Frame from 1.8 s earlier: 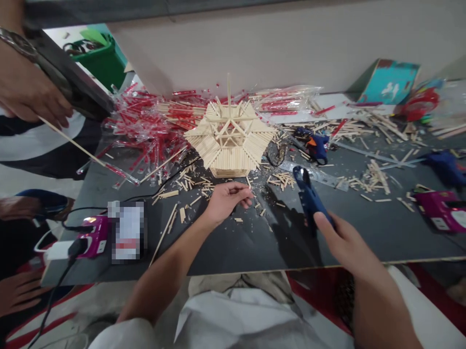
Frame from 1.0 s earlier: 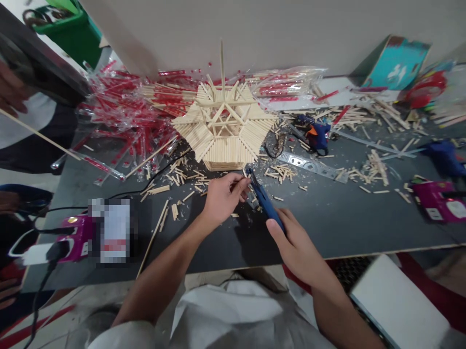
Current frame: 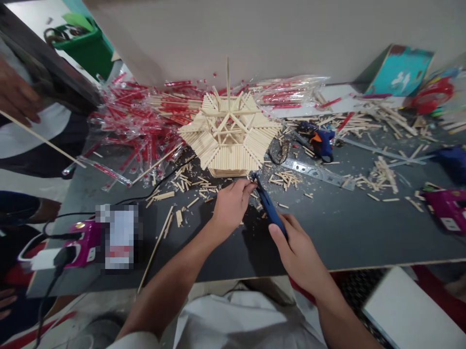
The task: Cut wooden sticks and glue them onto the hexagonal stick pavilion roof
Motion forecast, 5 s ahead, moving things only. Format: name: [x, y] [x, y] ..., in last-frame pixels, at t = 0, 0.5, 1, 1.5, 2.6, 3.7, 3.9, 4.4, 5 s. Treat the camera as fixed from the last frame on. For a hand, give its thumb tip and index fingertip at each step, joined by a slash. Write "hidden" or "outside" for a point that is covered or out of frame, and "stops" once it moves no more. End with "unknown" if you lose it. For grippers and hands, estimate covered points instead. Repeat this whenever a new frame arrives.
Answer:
right hand: [272, 224]/[266, 207] [272, 224]/[267, 206] [271, 224]/[267, 206] [270, 223]/[265, 209] [269, 223]/[265, 208] [270, 218]/[265, 217] [270, 218]/[265, 216] [269, 217]/[266, 216] [267, 215]/[268, 220]

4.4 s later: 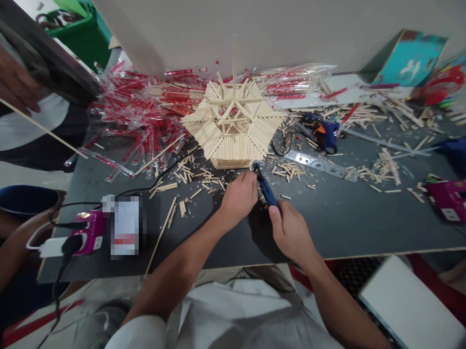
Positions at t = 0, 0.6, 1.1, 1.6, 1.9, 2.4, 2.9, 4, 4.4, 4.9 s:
blue-handled cutter: [268, 193] [267, 192] [309, 181] [312, 177] stops
blue glue gun with orange trigger: [326, 132] [326, 132] [326, 132] [326, 132] [326, 132] [326, 132] [326, 132] [409, 37] [340, 60] [314, 76]
short wooden stick: [254, 170] [254, 169] [250, 176] [244, 172] [244, 173] [247, 175] [251, 179] [244, 176] [244, 177] [251, 177]
left hand: [255, 177]/[256, 182] [255, 176]/[255, 181] [251, 180]/[249, 192] [244, 173]/[247, 183] [245, 175]/[247, 187] [247, 179]/[247, 186] [245, 183]/[249, 179] [244, 181]/[243, 182] [244, 181]/[243, 185] [246, 182]/[252, 179]
right hand: [272, 207]/[269, 207] [270, 205]/[270, 211] [306, 197]/[330, 191] [316, 180]/[299, 175] [247, 174]/[242, 171] [250, 178]/[247, 175] [254, 179]/[250, 181] [349, 86]/[378, 55] [306, 96]/[333, 61] [305, 101]/[312, 88]

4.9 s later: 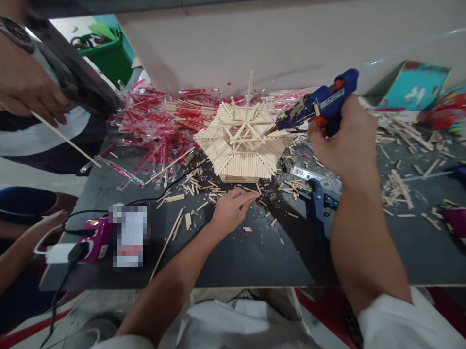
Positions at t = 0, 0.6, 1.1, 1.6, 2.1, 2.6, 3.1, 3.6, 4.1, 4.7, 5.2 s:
blue glue gun with orange trigger: [323, 106] [315, 106] [315, 106] [326, 105] [331, 161] [343, 167] stops
short wooden stick: [258, 194] [257, 195] [256, 195] [256, 195] [265, 201] [281, 177] [258, 153] [273, 141] [272, 131] stops
left hand: [253, 199]/[259, 195] [253, 199]/[257, 196] [253, 199]/[258, 195] [254, 197]/[257, 195] [263, 202]/[264, 199] [287, 177]/[272, 179] [267, 148]/[255, 159] [238, 145]/[234, 151] [222, 153]/[202, 129] [225, 157]/[211, 137] [226, 157]/[210, 138]
right hand: [313, 126]/[320, 115] [308, 122]/[313, 116] [308, 120]/[312, 110] [308, 129]/[324, 120] [323, 168]/[336, 167] [280, 189]/[281, 178] [263, 163]/[255, 158] [274, 146]/[275, 141] [276, 131]/[279, 130] [281, 127]/[283, 131] [281, 133]/[281, 132]

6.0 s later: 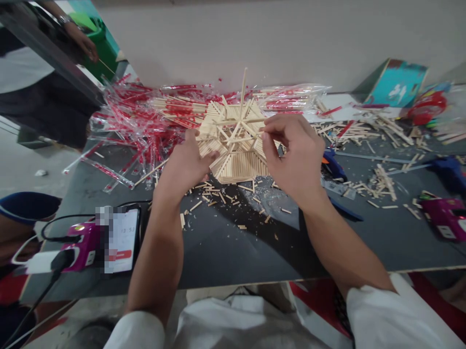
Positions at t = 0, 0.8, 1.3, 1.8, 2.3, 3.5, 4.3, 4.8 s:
left hand: [219, 155]/[202, 136] [218, 155]/[202, 136] [218, 155]/[203, 136] [218, 154]/[202, 135] [217, 151]/[202, 139] [263, 172]/[252, 135] [266, 176]/[255, 144] [265, 181]/[255, 157]

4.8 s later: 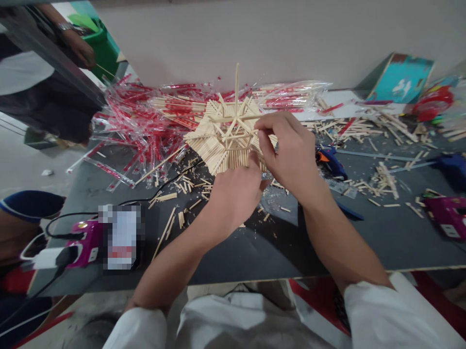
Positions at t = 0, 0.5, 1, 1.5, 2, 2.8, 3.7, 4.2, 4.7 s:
left hand: [262, 179]/[253, 156] [248, 180]/[243, 181] [221, 171]/[216, 177] [218, 174]/[217, 180] [194, 173]/[195, 175] [191, 155]/[187, 170] [221, 162]/[220, 162] [223, 165]/[222, 165] unknown
right hand: [263, 134]/[251, 131] [263, 135]/[253, 130] [260, 134]/[253, 131] [260, 134]/[256, 130] [301, 111]/[294, 107] [284, 123]/[282, 119] [260, 133]/[249, 132] [255, 136]/[244, 131] [296, 113]/[289, 111]

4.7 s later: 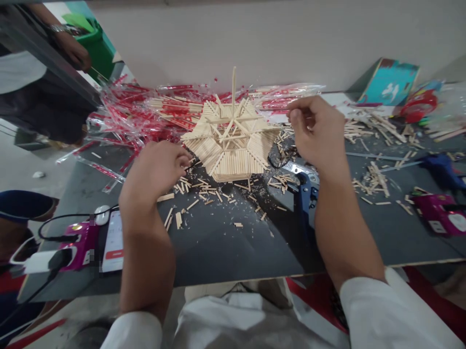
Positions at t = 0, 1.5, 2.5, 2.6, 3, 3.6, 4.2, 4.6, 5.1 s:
right hand: [290, 114]/[284, 112] [268, 138]/[267, 135] [267, 143]/[279, 157] [267, 143]/[277, 157] [262, 153]/[269, 161] [286, 163]/[294, 169] [349, 206]/[351, 201] [361, 214]/[365, 210] [346, 212]/[337, 200]

